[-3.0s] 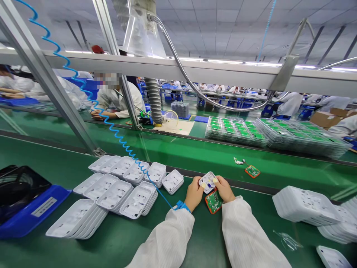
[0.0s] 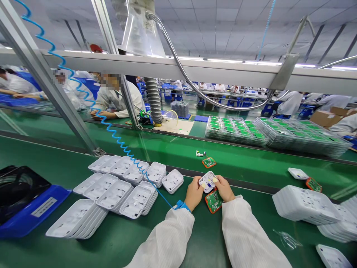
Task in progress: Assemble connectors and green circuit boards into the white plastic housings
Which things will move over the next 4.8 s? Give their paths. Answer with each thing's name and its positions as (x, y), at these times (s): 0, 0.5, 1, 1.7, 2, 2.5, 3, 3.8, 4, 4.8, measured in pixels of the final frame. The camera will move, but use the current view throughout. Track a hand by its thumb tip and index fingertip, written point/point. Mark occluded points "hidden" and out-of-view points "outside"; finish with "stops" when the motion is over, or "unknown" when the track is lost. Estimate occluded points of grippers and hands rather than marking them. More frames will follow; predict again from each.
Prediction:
white plastic housing with connector: (208, 182) (208, 182) (209, 181) (233, 161) stops
green circuit board in orange frame: (214, 201) (214, 201) (214, 201) (235, 155) stops
green circuit board in orange frame: (209, 162) (209, 162) (209, 162) (209, 162) (209, 162) (160, 151) (183, 156) (213, 223) (216, 225) (212, 216)
small wired connector: (201, 153) (201, 153) (201, 153) (201, 153) (201, 153) (157, 144) (180, 148) (215, 196) (220, 192) (217, 196)
left hand: (203, 185)/(204, 180) (203, 185)/(203, 181) (203, 183)/(203, 180) (203, 186)/(205, 182) (207, 191)/(210, 187) unknown
right hand: (213, 178)/(211, 179) (213, 179)/(211, 179) (213, 179)/(212, 179) (219, 179)/(218, 175) (207, 170)/(206, 168) (172, 154)/(171, 153) (198, 153)/(197, 153) (223, 190)/(219, 190) (225, 190)/(222, 188) (221, 193)/(217, 193)

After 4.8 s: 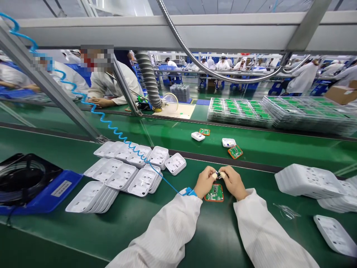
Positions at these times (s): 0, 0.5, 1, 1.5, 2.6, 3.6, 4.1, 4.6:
green circuit board in orange frame: (214, 193) (214, 192) (214, 194) (214, 192) (223, 195) (232, 183) stops
small wired connector: (218, 176) (217, 175) (210, 179) (208, 175) (213, 187) hidden hidden hidden
white plastic housing: (176, 162) (176, 162) (176, 162) (176, 162) (212, 179) stops
left hand: (215, 176)/(216, 175) (214, 176)/(216, 176) (211, 173)/(211, 172) (192, 166)/(192, 165) (209, 179)/(213, 169) (208, 172)/(210, 171) stops
right hand: (223, 173)/(219, 173) (222, 174)/(219, 176) (220, 174)/(217, 171) (213, 174)/(220, 174) (221, 175)/(215, 173) (213, 179)/(212, 180) stops

